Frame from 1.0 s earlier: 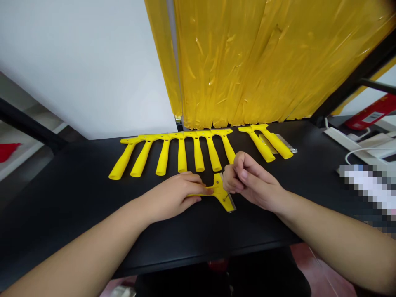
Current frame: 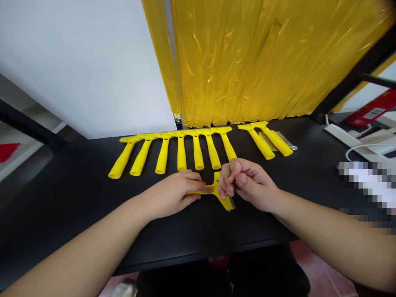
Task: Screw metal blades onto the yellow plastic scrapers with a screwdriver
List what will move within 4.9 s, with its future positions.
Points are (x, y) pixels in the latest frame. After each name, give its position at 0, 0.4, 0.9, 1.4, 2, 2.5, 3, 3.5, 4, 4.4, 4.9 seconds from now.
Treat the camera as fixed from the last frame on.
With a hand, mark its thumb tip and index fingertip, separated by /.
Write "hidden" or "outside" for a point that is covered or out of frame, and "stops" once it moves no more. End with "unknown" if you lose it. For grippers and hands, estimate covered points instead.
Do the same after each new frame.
small dark-handled screwdriver: (233, 185) (235, 183) (230, 182) (230, 185) (236, 180) (238, 180) (233, 186) (233, 183) (240, 178) (242, 181) (244, 182)
right hand: (236, 178)/(237, 187) (238, 176)/(241, 185) (228, 184)/(234, 176) (231, 187)/(230, 182) (240, 160)/(226, 176) (247, 159)/(234, 167) (240, 167)/(237, 169) (241, 161)/(241, 181) (245, 158)/(236, 185) (245, 158)/(239, 188) (242, 155)/(237, 187)

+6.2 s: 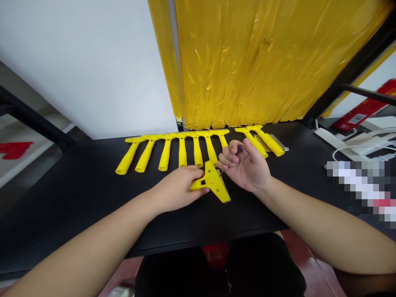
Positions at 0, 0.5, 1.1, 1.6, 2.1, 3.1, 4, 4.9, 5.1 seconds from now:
yellow plastic scraper: (203, 182) (204, 184) (195, 174) (196, 174) (200, 179) (200, 186) (201, 189) (202, 192) (203, 195)
small dark-handled screwdriver: (233, 158) (233, 157) (227, 177) (227, 179) (228, 179) (232, 174) (231, 175) (226, 181) (226, 184)
metal blade with yellow clamp plate: (224, 185) (224, 189) (223, 195) stops
left hand: (208, 190)/(198, 189) (211, 191)/(202, 192) (204, 180)/(201, 182) (204, 178)/(205, 183) (209, 186)/(203, 191) (208, 194)/(203, 186) (208, 195)/(203, 187) (208, 197)/(200, 191) (208, 200)/(201, 193)
right hand: (246, 132)/(237, 154) (243, 135)/(236, 155) (215, 186)/(213, 183) (210, 184)/(211, 182) (213, 183)/(216, 183) (213, 181)/(212, 167) (212, 183)/(215, 180) (215, 180)/(212, 180) (215, 181)/(212, 182)

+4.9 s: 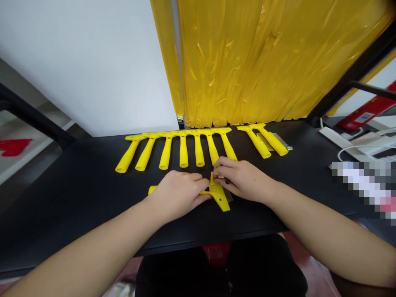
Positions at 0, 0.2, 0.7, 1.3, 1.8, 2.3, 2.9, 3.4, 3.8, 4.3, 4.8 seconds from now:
yellow plastic scraper: (203, 191) (204, 194) (204, 197) (195, 188) (193, 187) (191, 188) (190, 190) (191, 190) (191, 189) (190, 193) (220, 159)
metal blade with yellow clamp plate: (228, 194) (228, 195) (228, 197) (223, 187) (221, 186) (219, 184) (234, 184) (247, 150) (248, 144) (250, 142) (250, 142)
left hand: (209, 197)/(201, 190) (209, 199)/(202, 193) (210, 204)/(200, 198) (200, 194)/(190, 192) (198, 191)/(188, 189) (198, 192)/(189, 189) (198, 191)/(189, 188) (199, 191)/(190, 188) (199, 191)/(190, 187) (185, 198)/(184, 194) (228, 154)/(214, 147)
right hand: (217, 179)/(214, 179) (217, 180)/(214, 181) (216, 184)/(213, 184) (220, 181)/(219, 182) (221, 190)/(221, 192) (221, 191)/(221, 192) (236, 191)/(235, 192) (249, 153)/(248, 152) (249, 147)/(247, 142) (256, 132)/(259, 131) (254, 145)/(258, 142)

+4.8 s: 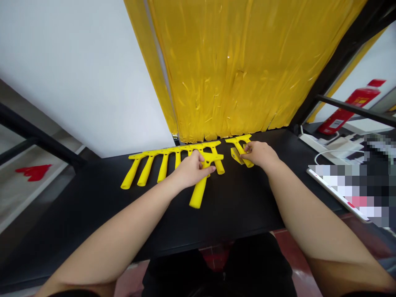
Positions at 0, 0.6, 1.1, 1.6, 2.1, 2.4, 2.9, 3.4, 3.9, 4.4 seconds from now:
yellow plastic scraper: (203, 176) (231, 156) (224, 153) stops
yellow plastic scraper: (217, 161) (217, 161) (217, 161) (217, 161) (217, 161) (217, 161) (215, 157) (192, 164) (183, 176) (196, 187)
left hand: (215, 168)/(203, 163) (233, 149)/(228, 146) (247, 177)/(241, 167) (237, 167)/(239, 168) (230, 185)/(232, 182) (196, 185)/(201, 181) (196, 188)/(202, 180) (195, 183)/(199, 180) (190, 182)/(192, 173) (197, 194)/(200, 185)
right hand: (242, 156)/(245, 153) (242, 156)/(246, 153) (242, 156)/(246, 154) (242, 156)/(246, 154) (241, 153)/(248, 153) (226, 154)/(230, 155) (214, 162)/(218, 155) (202, 177)/(204, 168) (195, 198)/(198, 189) (220, 148)/(214, 145)

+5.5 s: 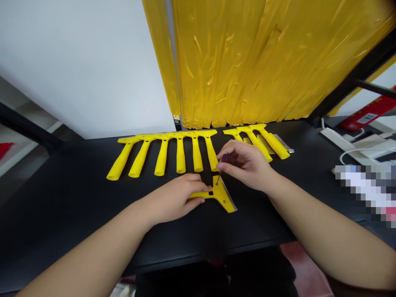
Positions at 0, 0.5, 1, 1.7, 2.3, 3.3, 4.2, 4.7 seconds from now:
right hand: (217, 168)/(218, 163) (217, 171)/(221, 165) (216, 173)/(225, 167) (214, 179)/(232, 170) (216, 173)/(227, 169) (225, 146)/(228, 154) (226, 146)/(228, 155) (227, 147)/(233, 154)

